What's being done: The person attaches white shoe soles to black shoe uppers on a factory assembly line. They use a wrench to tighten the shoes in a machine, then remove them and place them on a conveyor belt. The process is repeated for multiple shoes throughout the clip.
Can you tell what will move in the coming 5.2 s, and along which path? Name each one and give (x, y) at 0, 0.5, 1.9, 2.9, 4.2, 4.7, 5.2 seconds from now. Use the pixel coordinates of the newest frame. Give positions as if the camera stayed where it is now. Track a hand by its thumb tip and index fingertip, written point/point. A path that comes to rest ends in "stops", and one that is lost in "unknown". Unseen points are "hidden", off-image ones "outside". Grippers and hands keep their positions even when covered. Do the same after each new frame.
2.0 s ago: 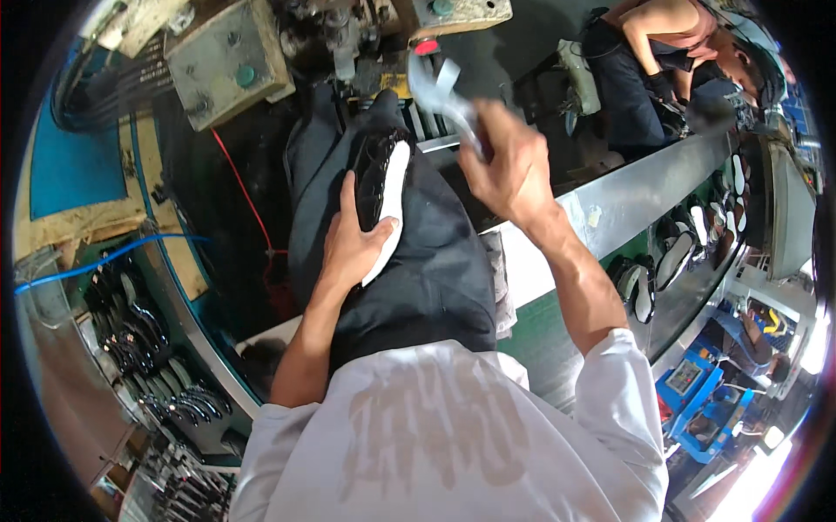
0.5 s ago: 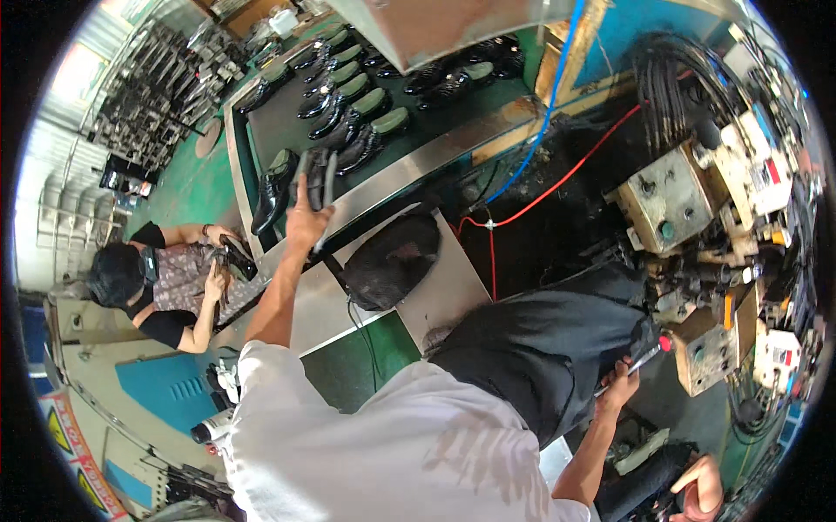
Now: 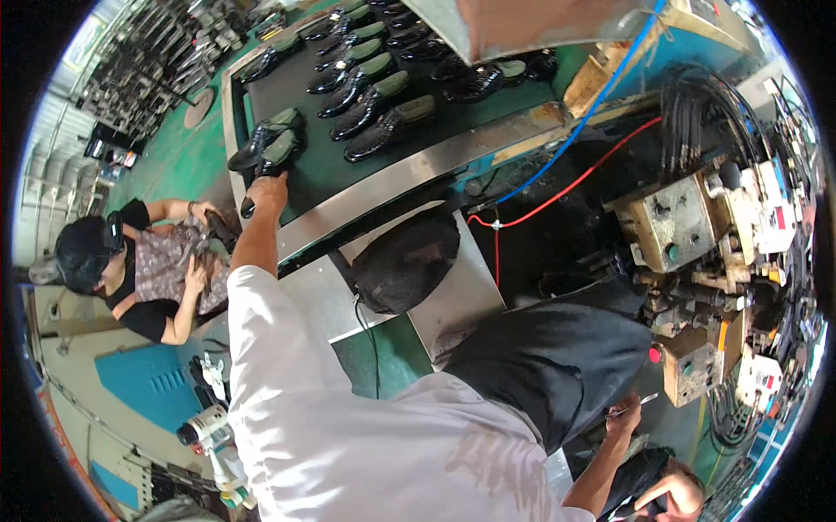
metal lasting pliers: (634, 406) (531, 457) (557, 464) stops
glossy black shoe with white sole: hidden (477, 519) (602, 394) (587, 398) (565, 399) (558, 399) (554, 399)
left hand: (276, 186)/(282, 172) (593, 288)/(598, 277) (656, 387)/(658, 389) (645, 385)/(645, 387) (635, 395)/(638, 398) stops
right hand: (635, 392)/(630, 396) (532, 451)/(531, 458) (618, 420)/(617, 411) (622, 398)/(620, 396) (619, 400)/(626, 403) (619, 412)/(615, 402) (609, 410)/(607, 403)

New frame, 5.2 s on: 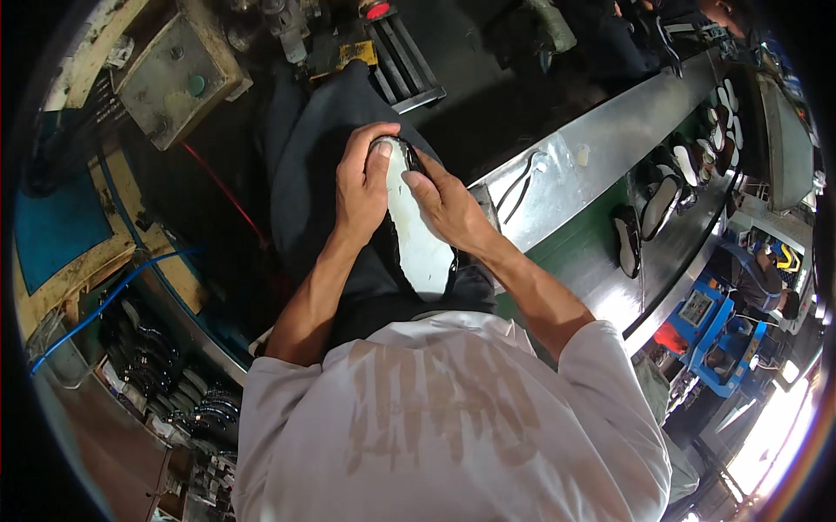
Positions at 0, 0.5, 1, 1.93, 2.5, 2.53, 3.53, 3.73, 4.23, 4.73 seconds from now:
glossy black shoe with white sole: (415, 219) (405, 176) (389, 170) outside outside outside outside outside hidden hidden
left hand: (383, 142)/(394, 126) (352, 116)/(354, 106) (343, 124)/(352, 117) (305, 78)/(302, 68) (297, 86)/(295, 75) (297, 87)/(294, 76) outside (206, 2)/outside (281, 121)/(270, 109) (280, 125)/(269, 107)
right hand: (407, 180)/(411, 151) (427, 255)/(400, 221) (432, 252)/(398, 223) outside outside (226, 4)/outside (219, 7)/outside outside unknown

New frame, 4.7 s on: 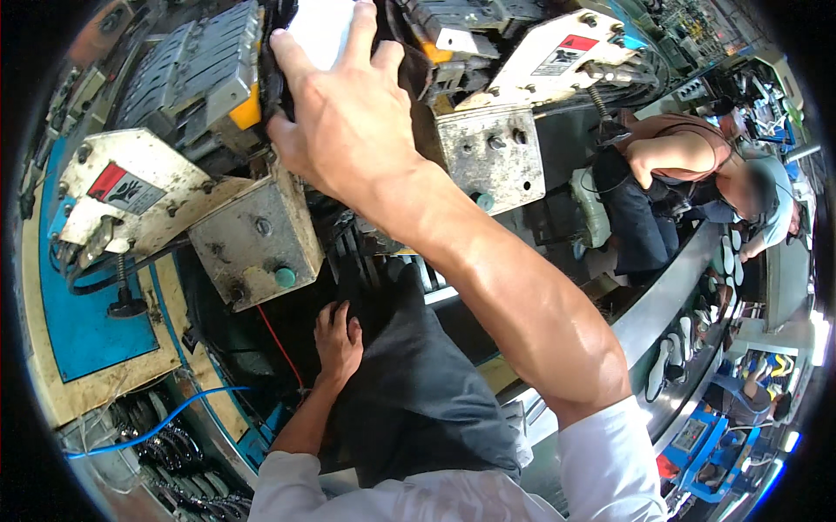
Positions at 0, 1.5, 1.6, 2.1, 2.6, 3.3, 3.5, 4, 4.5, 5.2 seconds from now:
glossy black shoe with white sole: (320, 33) hidden hidden hidden hidden hidden hidden hidden (349, 145) (349, 145)
glossy black shoe with white sole: hidden (604, 418) (595, 429) (566, 440) (464, 454) (495, 466) (484, 487) (489, 469) (472, 438) (469, 427)
left hand: (353, 321)/(345, 302) (345, 332)/(346, 304) (393, 348)/(397, 320) (568, 391)/(584, 362) (435, 379)/(440, 368) (458, 458)/(488, 451) (484, 502)/(483, 448) (442, 493)/(451, 411) (433, 371)/(407, 346) (410, 337)/(409, 330)
right hand: (303, 131)/(303, 53) (588, 424)/(610, 412) (580, 426)/(599, 422) (545, 431)/(555, 399) (444, 408)/(459, 366) (461, 448)/(504, 387) (455, 426)/(491, 399) (457, 445)/(489, 387) (458, 445)/(470, 411) (462, 437)/(450, 420)

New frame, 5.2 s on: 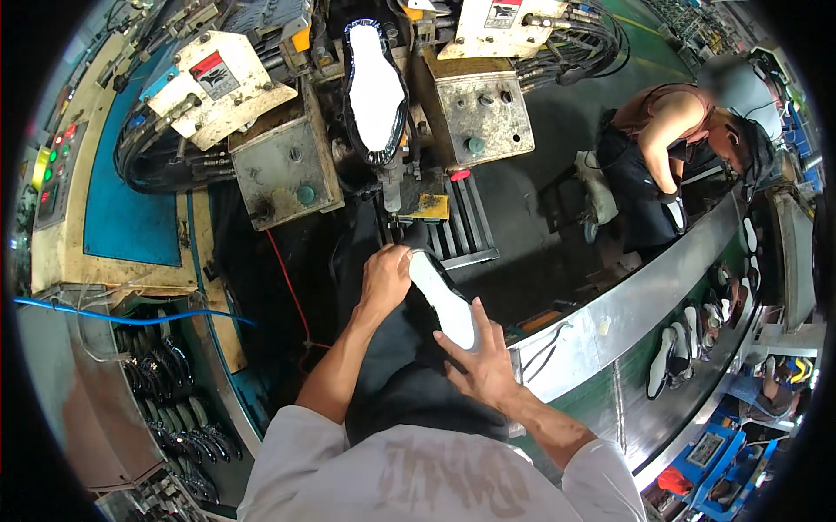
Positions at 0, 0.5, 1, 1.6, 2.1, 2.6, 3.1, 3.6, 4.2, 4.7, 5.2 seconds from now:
metal lasting pliers: (543, 352) (543, 352) (543, 352) (543, 352) (543, 352) (543, 352) (543, 352) (543, 352) (558, 345) (453, 279) (448, 272)
glossy black shoe with white sole: (375, 91) (378, 99) (296, 219) (323, 295) (345, 256) (352, 238) (396, 275) (418, 307) (423, 322) (430, 325) (421, 330)
glossy black shoe with white sole: (443, 300) (497, 218) (384, 61) (376, 76) hidden hidden hidden hidden hidden hidden hidden
left hand: (408, 254)/(408, 250) (332, 96)/(347, 95) (243, 234)/(294, 205) (293, 315)/(295, 270) (326, 280)/(318, 235) (340, 263)/(329, 214) (408, 327)/(365, 264) (426, 366)/(409, 312) (430, 351)/(406, 307) (431, 353)/(405, 305) (416, 349)/(388, 305)
right hand: (451, 367)/(437, 336) (487, 308)/(486, 265) (382, 130)/(373, 79) (361, 149)/(362, 98) (330, 78)/(334, 32) (305, 52)/(318, 7) (423, 232)/(413, 191) (463, 289)/(451, 249) (548, 348)/(555, 348) (470, 304)/(478, 290) (466, 290)/(471, 279)

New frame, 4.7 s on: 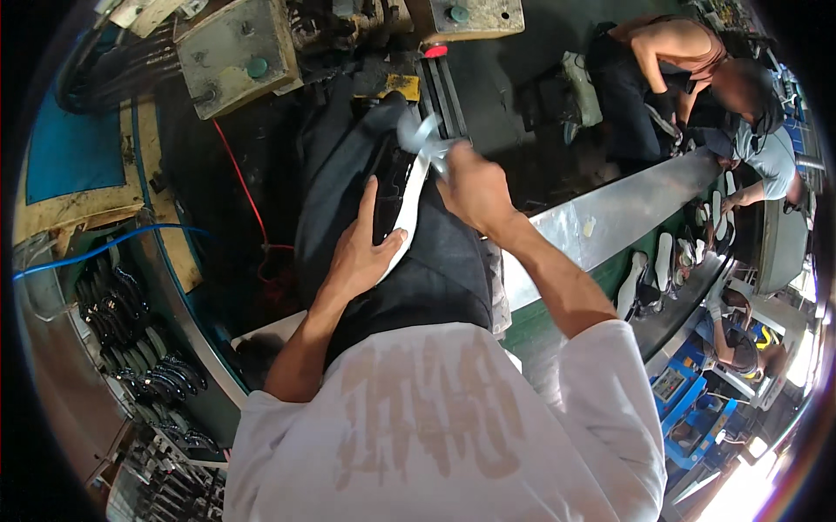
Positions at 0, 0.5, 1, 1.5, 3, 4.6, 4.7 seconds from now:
metal lasting pliers: (428, 146) (424, 136) (407, 157) (381, 175) (434, 163) (410, 126) (400, 146)
glossy black shoe with white sole: (398, 209) (374, 217) (352, 232) (219, 340) hidden hidden hidden
glossy black shoe with white sole: hidden hidden hidden hidden outside (370, 204) (370, 204)
left hand: (402, 237)/(370, 180) (384, 233)/(349, 182) (377, 234)/(351, 191) (241, 329)/(206, 326) outside (359, 209)/(345, 181) (359, 210)/(346, 181)
right hand: (447, 181)/(457, 164) (443, 162)/(449, 150) (427, 178)/(430, 157) (409, 187)/(411, 175) (424, 183)/(434, 176) (424, 152)/(432, 144) (423, 164)/(429, 154)

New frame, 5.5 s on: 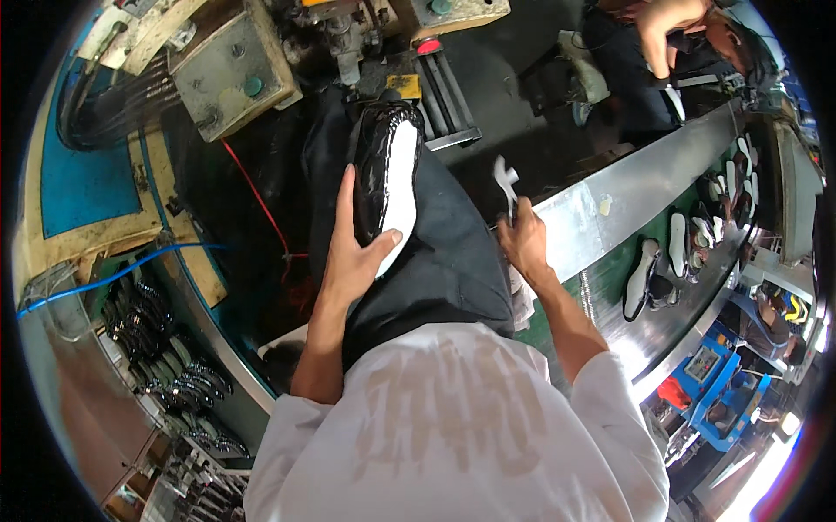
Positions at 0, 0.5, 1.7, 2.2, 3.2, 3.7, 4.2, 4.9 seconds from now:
metal lasting pliers: (508, 192) (545, 252) stops
glossy black shoe with white sole: (388, 187) (454, 227) (256, 420) hidden hidden hidden hidden hidden
black lace-up shoe with white sole: (641, 278) (641, 278) hidden hidden (629, 274) (643, 214) (439, 169) (392, 212)
left hand: (395, 234)/(351, 169) (405, 271)/(376, 191) (291, 423)/(267, 418) (215, 378)/(205, 369) (429, 193)/(441, 185) (528, 170)/(539, 138) (389, 156)/(410, 119) (396, 251)/(388, 176)
right hand: (501, 221)/(512, 213) (457, 273)/(467, 195) (384, 227)/(380, 219) (409, 212)/(397, 199) (616, 268)/(607, 277) (617, 233)/(606, 227) (429, 229)/(455, 186) (411, 231)/(432, 178)

